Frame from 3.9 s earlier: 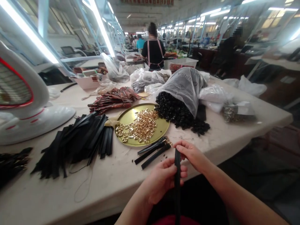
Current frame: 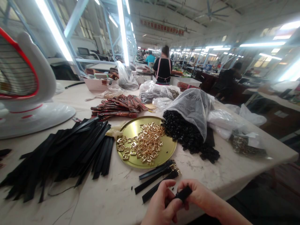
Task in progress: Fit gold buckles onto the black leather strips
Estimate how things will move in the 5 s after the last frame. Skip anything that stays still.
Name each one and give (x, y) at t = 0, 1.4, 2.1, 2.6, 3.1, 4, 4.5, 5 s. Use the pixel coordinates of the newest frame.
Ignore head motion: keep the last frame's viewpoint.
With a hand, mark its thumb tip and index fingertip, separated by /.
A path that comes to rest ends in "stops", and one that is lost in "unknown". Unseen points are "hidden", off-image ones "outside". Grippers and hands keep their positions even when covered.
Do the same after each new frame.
black leather strip: (175, 200) (153, 194) (177, 209) (183, 202) (180, 195) (177, 202) (186, 201) (180, 190)
gold buckle: hidden (164, 150) (187, 176) (188, 186) (182, 190) (180, 189) (186, 195) hidden
left hand: (179, 200)/(176, 187) (159, 178)/(160, 182) (182, 191)/(183, 195) (184, 199)/(185, 204) (185, 198)/(184, 199) (185, 195)/(183, 202) (190, 199)/(183, 208) (186, 191)/(180, 198)
right hand: (178, 201)/(182, 197) (166, 152)/(165, 154) (193, 179)/(190, 178) (197, 185)/(194, 186) (187, 192)/(185, 187) (185, 182)/(186, 192) (193, 195)/(194, 206) (202, 168)/(198, 169)

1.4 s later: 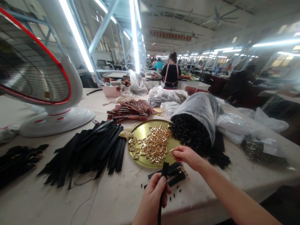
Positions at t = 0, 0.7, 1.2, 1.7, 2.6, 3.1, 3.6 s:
black leather strip: (161, 191) (184, 207) (189, 201) (187, 195) (184, 200) (193, 200) (188, 191)
gold buckle: (172, 151) (194, 177) (195, 186) (189, 189) (187, 188) (193, 195) hidden
left hand: (167, 176)/(168, 181) (189, 191)/(190, 195) (191, 199)/(192, 204) (192, 198)/(191, 199) (191, 194)/(190, 201) (197, 198)/(189, 206) (193, 192)/(187, 199)
right hand: (173, 153)/(173, 155) (200, 180)/(197, 178) (204, 186)/(201, 186) (194, 191)/(192, 187) (192, 182)/(193, 192) (199, 195)/(201, 205) (209, 170)/(205, 172)

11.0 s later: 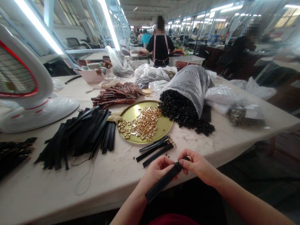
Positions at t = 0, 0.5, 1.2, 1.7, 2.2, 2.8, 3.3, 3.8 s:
black leather strip: (163, 182) (159, 158) (153, 162) (157, 159) (168, 166) (168, 166) (164, 163) (160, 146)
gold buckle: (187, 159) (180, 152) (174, 156) (182, 156) (184, 160) (184, 159) (177, 157) (171, 141)
small black keeper loop: (178, 167) (174, 155) (168, 158) (173, 157) (175, 164) (175, 164) (171, 162) hidden
small bunch of buckled black straps: (156, 150) (156, 150) (156, 150) (156, 150) (156, 150) (156, 150) (156, 150) (162, 139)
left hand: (177, 166)/(172, 168) (175, 163)/(172, 154) (168, 164)/(166, 157) (155, 166)/(154, 144) (172, 171)/(172, 163) (171, 169)/(171, 163) (167, 166)/(167, 160) (162, 152)/(161, 145)
right hand: (180, 162)/(180, 163) (176, 150)/(175, 153) (172, 154)/(173, 159) (179, 153)/(180, 157) (180, 162)/(181, 164) (178, 161)/(180, 163) (173, 159)/(175, 160) (170, 146)/(170, 142)

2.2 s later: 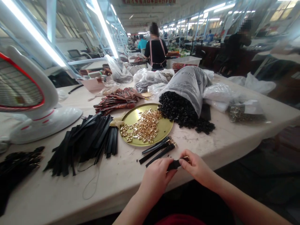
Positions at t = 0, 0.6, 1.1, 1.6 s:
black leather strip: (171, 166) (170, 166) (167, 164) (162, 147)
gold buckle: (186, 159) (186, 159) (179, 157) (173, 142)
small bunch of buckled black straps: (157, 151) (157, 151) (157, 151) (164, 142)
left hand: (174, 171)/(174, 163) (173, 169)/(173, 163) (170, 166)/(169, 161) (164, 153)/(163, 146)
right hand: (181, 162)/(183, 163) (180, 161)/(182, 163) (175, 159)/(177, 160) (171, 147)/(171, 143)

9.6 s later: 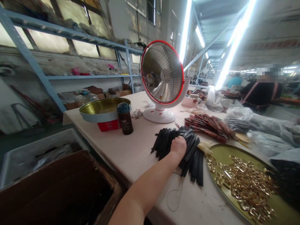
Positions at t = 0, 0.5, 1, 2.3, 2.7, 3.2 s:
handful of black leather strips: hidden (173, 149) (194, 175) outside outside outside
handful of black leather strips: hidden hidden hidden (178, 142) (181, 139) outside
left hand: (183, 144)/(181, 141) (175, 153)/(174, 149) (181, 172)/(185, 168) (181, 151)/(178, 148) (184, 139)/(181, 139) outside/(254, 221)

